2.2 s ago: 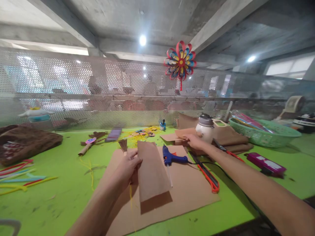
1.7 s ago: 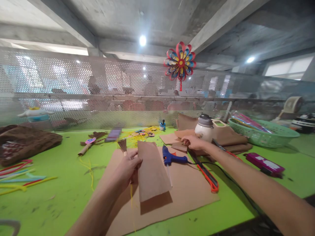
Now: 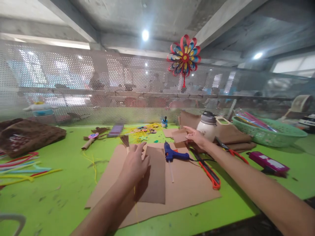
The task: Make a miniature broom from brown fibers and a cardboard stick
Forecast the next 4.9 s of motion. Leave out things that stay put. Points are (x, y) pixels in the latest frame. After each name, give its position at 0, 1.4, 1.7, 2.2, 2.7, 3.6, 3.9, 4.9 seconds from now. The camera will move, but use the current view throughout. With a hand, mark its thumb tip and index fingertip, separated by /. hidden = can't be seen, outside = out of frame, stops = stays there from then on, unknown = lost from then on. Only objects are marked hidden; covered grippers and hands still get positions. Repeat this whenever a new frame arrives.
long brown paper sheet: (153, 175) (157, 187) stops
small brown paper rectangle: hidden (166, 132) (162, 135) (158, 144) (161, 148) (155, 145) (151, 140) (162, 163)
small brown paper piece: hidden (186, 134) (185, 133) (188, 132) (189, 138) (167, 143) (159, 151) (161, 155)
left hand: (147, 156)/(146, 143) (165, 136)/(165, 139) (162, 139)/(163, 143) (161, 145)/(161, 147) (164, 149)/(163, 150) (155, 139)/(161, 142) (158, 145)/(156, 142) (163, 156)/(158, 148)
right hand: (185, 137)/(183, 127) (189, 148)/(186, 149) (185, 143)/(186, 145) (194, 137)/(193, 140) (198, 137)/(199, 139) (169, 141)/(172, 142) (162, 149)/(162, 146) (180, 136)/(183, 140)

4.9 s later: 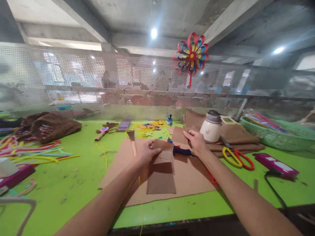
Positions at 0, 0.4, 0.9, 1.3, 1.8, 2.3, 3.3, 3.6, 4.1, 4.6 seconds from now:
long brown paper sheet: (161, 176) (161, 176) (161, 176) (161, 176) (161, 176) (161, 176) (161, 176) (161, 176) (166, 155) (184, 140)
small brown paper rectangle: (164, 156) (162, 156) (158, 155) (159, 157) (159, 159) (161, 160) (153, 149) (147, 142) stops
small brown paper piece: (163, 149) (162, 149) (159, 148) (160, 151) (160, 152) (161, 154) (152, 143) (146, 137) stops
brown paper scrap: (180, 136) (185, 135) (178, 141) (184, 138) (187, 135) (185, 134) (182, 139) hidden hidden hidden
left hand: (165, 150)/(161, 143) (160, 146)/(159, 144) (155, 143)/(157, 145) (157, 144)/(157, 145) (157, 144)/(157, 147) (157, 145)/(158, 146) (149, 141)/(148, 141) (142, 136)/(142, 134) (141, 134)/(141, 133) (140, 133)/(140, 131)
right hand: (183, 132)/(185, 136) (189, 132)/(190, 126) (181, 139)/(181, 140) (186, 134)/(184, 136) (193, 137)/(191, 138) (191, 139)/(188, 138) (181, 140)/(182, 144) (159, 183)/(156, 160) (173, 152)/(166, 151) (180, 139)/(174, 136)

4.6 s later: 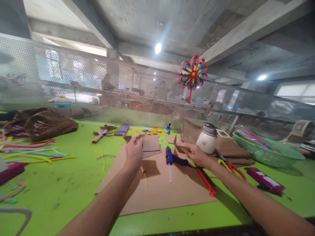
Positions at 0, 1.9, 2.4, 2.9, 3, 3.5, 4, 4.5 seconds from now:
long brown paper sheet: (186, 148) (195, 151) (195, 151) (195, 151) (195, 151) (195, 151) hidden hidden
small brown paper rectangle: (151, 148) (151, 155) (153, 154) (155, 153) (155, 153) (156, 151) (157, 148) (159, 151)
small brown paper piece: (151, 143) (152, 149) (153, 148) (156, 147) (156, 151) (163, 151) (183, 135) (178, 155)
left hand: (143, 138)/(143, 136) (145, 144)/(147, 143) (146, 143)/(145, 139) (151, 142)/(148, 138) (153, 143)/(149, 139) (161, 152)/(164, 146) (157, 152)/(158, 143) (158, 148)/(159, 146)

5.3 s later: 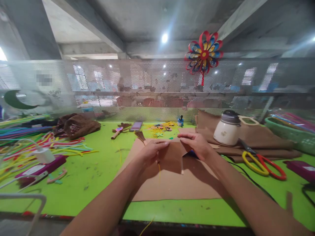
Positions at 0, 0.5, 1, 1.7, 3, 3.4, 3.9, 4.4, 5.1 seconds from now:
small brown paper rectangle: (163, 149) hidden hidden hidden (168, 172) stops
small brown paper piece: (174, 155) (173, 158) (173, 156) (168, 151) (171, 150) stops
left hand: (171, 145)/(173, 145) (173, 149)/(173, 151) (172, 147)/(170, 152) (167, 143)/(165, 146) (172, 142)/(170, 144) (173, 143)/(167, 142) (171, 143)/(167, 142) (168, 136)/(169, 146) (174, 144)/(170, 154)
right hand: (180, 140)/(178, 137) (175, 146)/(173, 147) (177, 149)/(179, 149) (174, 147)/(177, 147) (173, 143)/(172, 147) (176, 143)/(174, 141) (178, 142)/(177, 141) (175, 146)/(174, 145) (177, 146)/(172, 139)

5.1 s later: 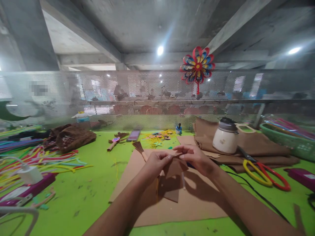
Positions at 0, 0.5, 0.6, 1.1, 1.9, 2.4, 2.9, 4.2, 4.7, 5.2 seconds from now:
small brown paper piece: (174, 164) (176, 164) (176, 164) (176, 165) (178, 165) (178, 165) (180, 164) (179, 169) (180, 168) (180, 166)
left hand: (176, 156)/(171, 167) (175, 156)/(172, 166) (175, 156)/(172, 165) (176, 157)/(174, 165) (176, 158)/(172, 167) (176, 158)/(173, 167) (176, 158)/(173, 168) (178, 160)/(172, 168) (178, 165)/(175, 169) (177, 162)/(173, 169)
right hand: (179, 158)/(173, 151) (176, 155)/(177, 157) (176, 155)/(177, 157) (175, 154)/(176, 158) (179, 152)/(180, 160) (180, 152)/(181, 159) (181, 152)/(182, 159) (177, 158)/(179, 159) (179, 155)/(181, 159) (180, 149)/(181, 156)

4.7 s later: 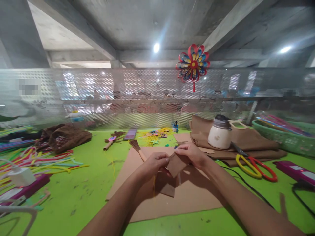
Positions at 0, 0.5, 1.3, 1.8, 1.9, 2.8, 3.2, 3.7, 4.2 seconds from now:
small brown paper piece: (176, 165) (175, 163) (176, 163) (173, 170) (173, 171) (171, 161) (171, 160) (170, 164) (170, 164)
left hand: (173, 162)/(171, 165) (173, 159)/(169, 166) (171, 162)/(174, 165) (170, 153)/(170, 160) (173, 158)/(168, 163) (170, 156)/(168, 155) (167, 156)/(166, 153) (170, 154)/(164, 165) (169, 154)/(164, 165)
right hand: (175, 152)/(177, 156) (175, 147)/(177, 153) (177, 160)/(172, 155) (171, 162)/(174, 168) (170, 160)/(172, 164) (172, 156)/(171, 152) (176, 153)/(175, 149) (174, 156)/(173, 154) (174, 156)/(173, 154)

